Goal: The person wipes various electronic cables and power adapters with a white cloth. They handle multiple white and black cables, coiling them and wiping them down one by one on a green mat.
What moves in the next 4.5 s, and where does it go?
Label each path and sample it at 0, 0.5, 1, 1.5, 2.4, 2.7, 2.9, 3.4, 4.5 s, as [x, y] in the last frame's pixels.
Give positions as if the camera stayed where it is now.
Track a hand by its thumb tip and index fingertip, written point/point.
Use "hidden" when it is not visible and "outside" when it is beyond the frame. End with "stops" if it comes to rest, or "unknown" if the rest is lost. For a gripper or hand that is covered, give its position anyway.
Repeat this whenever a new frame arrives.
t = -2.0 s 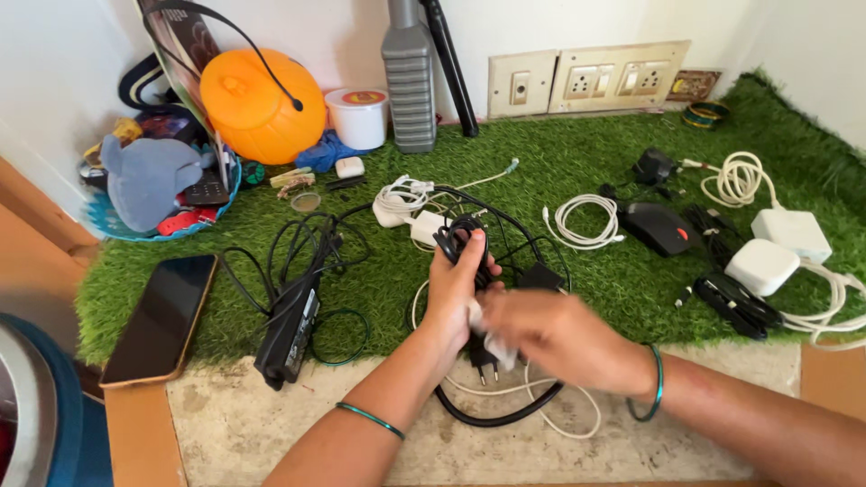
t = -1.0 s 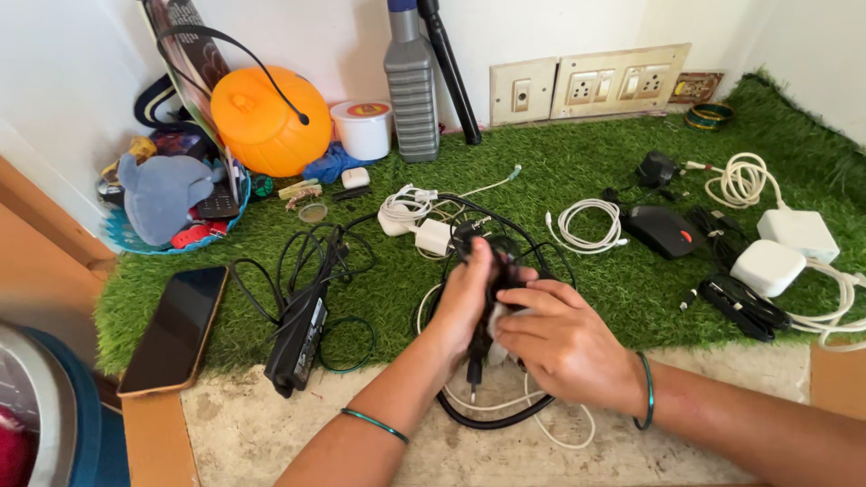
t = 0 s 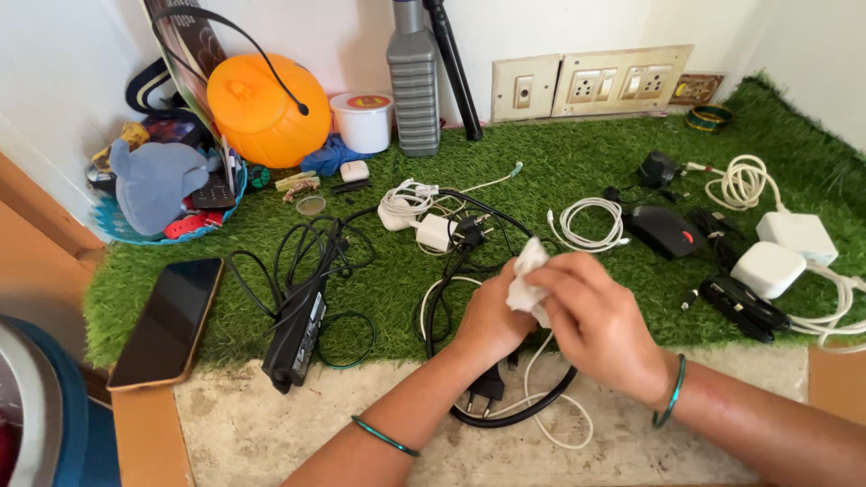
white cloth: [529, 280] [550, 242] [573, 241] [567, 246] [523, 324] [541, 291] [550, 258] [521, 315] [585, 316]
bundled black power cord: [507, 338] [527, 282] [515, 273] [492, 267] [481, 262] [487, 269] [495, 278] [490, 265] [549, 283]
left hand: [554, 303]/[540, 266] [540, 305]/[530, 262] [543, 296]/[509, 233] [525, 282]/[524, 264] [504, 267]/[505, 244] [522, 270]/[526, 256] [533, 297]/[529, 270] [516, 282]/[512, 258] [548, 308]/[521, 232]
right hand: [559, 284]/[542, 263] [566, 271]/[553, 254] [578, 235]/[575, 247] [568, 259]/[572, 255] [547, 319]/[539, 309] [555, 289]/[560, 283] [567, 274]/[568, 257] [548, 337]/[554, 327] [552, 296]/[532, 262]

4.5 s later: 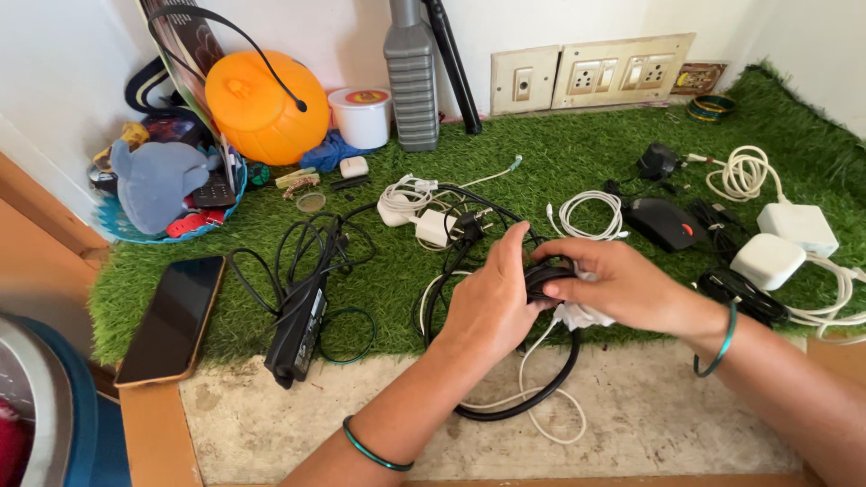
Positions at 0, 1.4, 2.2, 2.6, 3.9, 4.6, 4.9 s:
white cloth: [582, 311] [618, 191] [571, 255] [548, 275] [571, 278] [559, 276] [588, 279]
bundled black power cord: [545, 279] [573, 177] [587, 171] stops
white USB cable: [524, 391] [524, 391] [541, 382] [511, 341] [539, 317] [516, 300] [550, 307]
black plug-in adapter: [550, 285] [550, 285] [554, 292] hidden hidden [512, 336] [513, 328]
left hand: [546, 304]/[519, 228] [498, 265]/[504, 250] [533, 322]/[535, 309] [503, 272]/[513, 263] [546, 307]/[553, 295] [508, 280]/[509, 271] [550, 298]/[543, 278]
right hand: [549, 291]/[530, 258] [587, 198]/[598, 179] [583, 248]/[578, 219] [559, 275]/[544, 236] [572, 280]/[554, 257] [578, 261]/[553, 265] [590, 252]/[567, 260]

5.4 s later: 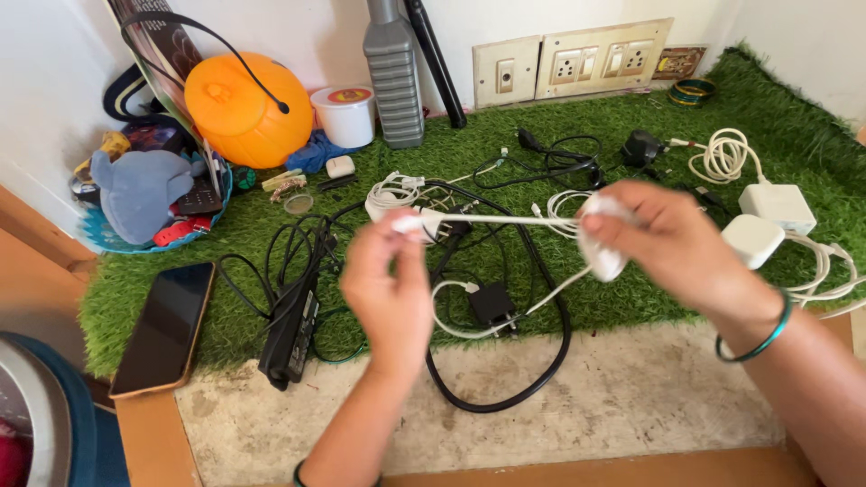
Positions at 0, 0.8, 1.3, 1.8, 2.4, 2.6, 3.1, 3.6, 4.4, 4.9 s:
white cloth: [604, 239] [572, 290] [616, 272] [544, 291] [580, 225] [614, 199] [550, 285] [536, 274] [614, 218] [534, 364]
white USB cable: [514, 221] [542, 327] [423, 237] [529, 327] [470, 270] [479, 302] [512, 326] [503, 317] [499, 264] [491, 277]
left hand: [421, 231]/[419, 218] [538, 289]/[534, 258] [259, 212]/[289, 213] [519, 283]/[534, 278] [441, 243]/[455, 247] [462, 249]/[473, 251] [527, 332]/[530, 298] [513, 276]/[504, 270] [459, 242]/[480, 255] [430, 250]/[462, 259]
right hand: [592, 228]/[581, 234] [561, 277]/[547, 261] [588, 262]/[579, 271] [538, 276]/[530, 273] [597, 213]/[579, 199] [636, 158]/[610, 165] [544, 321]/[524, 259] [519, 311]/[515, 272] [587, 220]/[577, 219] [509, 393]/[469, 344]

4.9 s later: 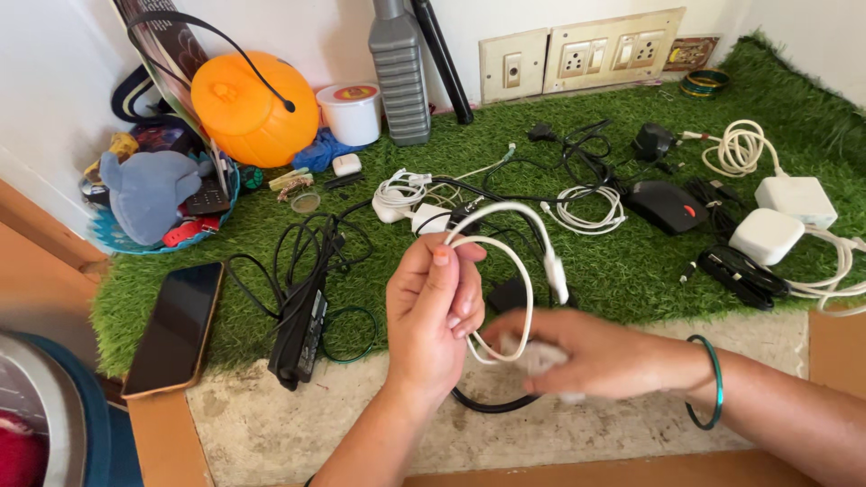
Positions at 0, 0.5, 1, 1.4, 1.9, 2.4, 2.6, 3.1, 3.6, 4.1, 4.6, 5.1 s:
white cloth: [547, 364] [594, 264] [582, 309] [559, 321] [578, 271] [592, 251] [627, 204] [532, 262] [572, 217] [553, 297] [556, 284] [609, 230]
white USB cable: [503, 277] [522, 310] [512, 310] [504, 309] [509, 247] [526, 252] [506, 250] [521, 245] [568, 261] [534, 279] [524, 278] [535, 266]
left hand: [440, 250]/[473, 259] [498, 284]/[510, 302] [482, 258]/[493, 265] [475, 250]/[466, 234] [539, 295]/[524, 257] [532, 293]/[538, 291] [501, 265]/[520, 253] [532, 287]/[544, 284] [533, 292]/[545, 286] [500, 262]/[500, 249] [500, 267]/[498, 237] [494, 264]/[498, 256]
right hand: [522, 394]/[481, 344] [565, 275]/[559, 245] [558, 317]/[536, 292] [538, 301]/[513, 286] [562, 256]/[545, 243] [576, 239]/[564, 244] [606, 206]/[597, 183] [563, 261]/[536, 253] [599, 220]/[571, 198] [569, 255]/[528, 246] [537, 285]/[528, 256] [638, 175]/[622, 181]

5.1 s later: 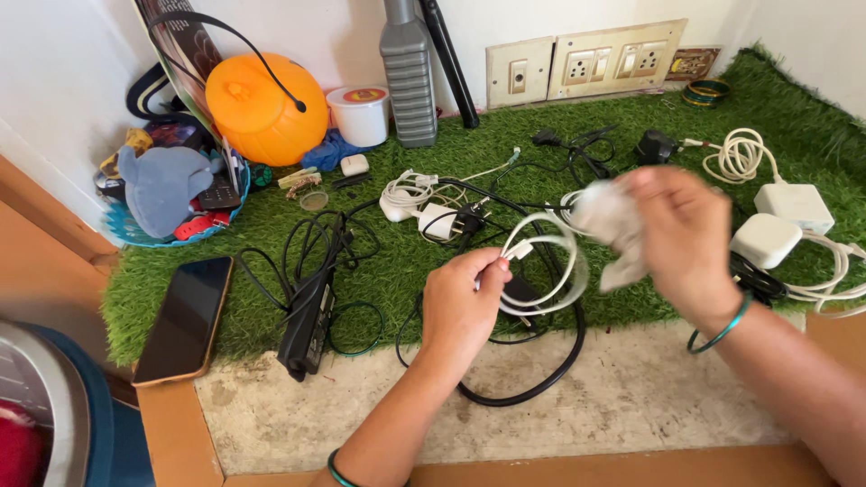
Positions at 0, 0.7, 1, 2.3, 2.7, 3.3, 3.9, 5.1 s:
white cloth: [612, 230] [545, 272] [563, 282] [567, 251] [510, 242] [559, 257] [660, 186] [539, 282]
white USB cable: [540, 264] [526, 282] [548, 307] [539, 267] [528, 293] [532, 260] [501, 244] [523, 287]
left hand: [500, 261]/[504, 254] [515, 272]/[515, 262] [528, 296]/[532, 291] [504, 255]/[512, 234] [516, 268]/[520, 247] [496, 259]/[496, 237] [458, 248]/[478, 241] [516, 275]/[520, 265]
right hand: [641, 177]/[625, 183] [562, 266]/[538, 251] [557, 252]/[556, 254] [590, 231]/[570, 220] [558, 278]/[547, 226] [568, 243]/[554, 234] [682, 182]/[673, 163] [539, 282]/[522, 244]

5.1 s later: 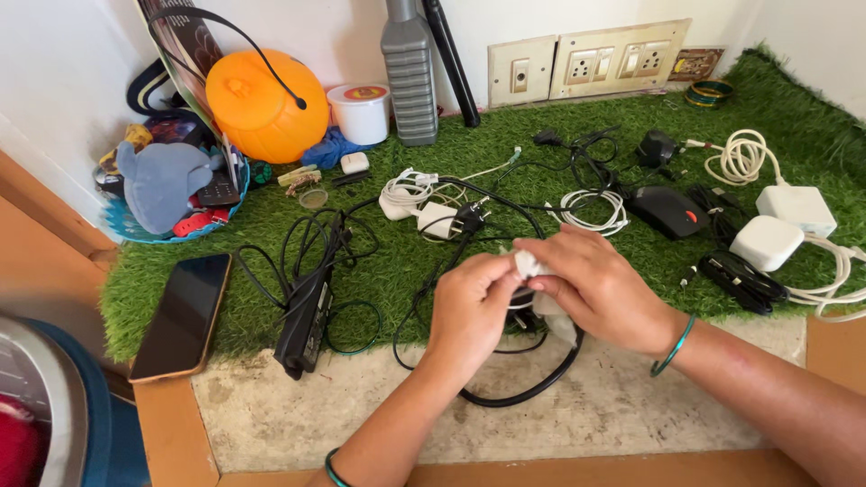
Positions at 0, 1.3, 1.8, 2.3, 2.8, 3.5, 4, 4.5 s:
white cloth: [539, 281] [519, 256] [554, 282] [583, 185] [620, 262] [556, 290] [524, 254] [556, 253]
white USB cable: [522, 287] [493, 232] [539, 292] [540, 249] [478, 221] [514, 274] [506, 252] [515, 247]
left hand: [516, 274]/[520, 265] [468, 245]/[480, 241] [510, 263]/[520, 251] [498, 253]/[511, 244] [448, 235]/[461, 228] [482, 247]/[490, 237] [494, 268]/[503, 264] [487, 253]/[501, 248]
right hand: [539, 282]/[522, 243] [556, 265]/[529, 252] [554, 269]/[533, 251] [589, 227]/[584, 186] [615, 208]/[604, 185] [537, 275]/[539, 256] [507, 325]/[500, 257] [556, 271]/[562, 244]

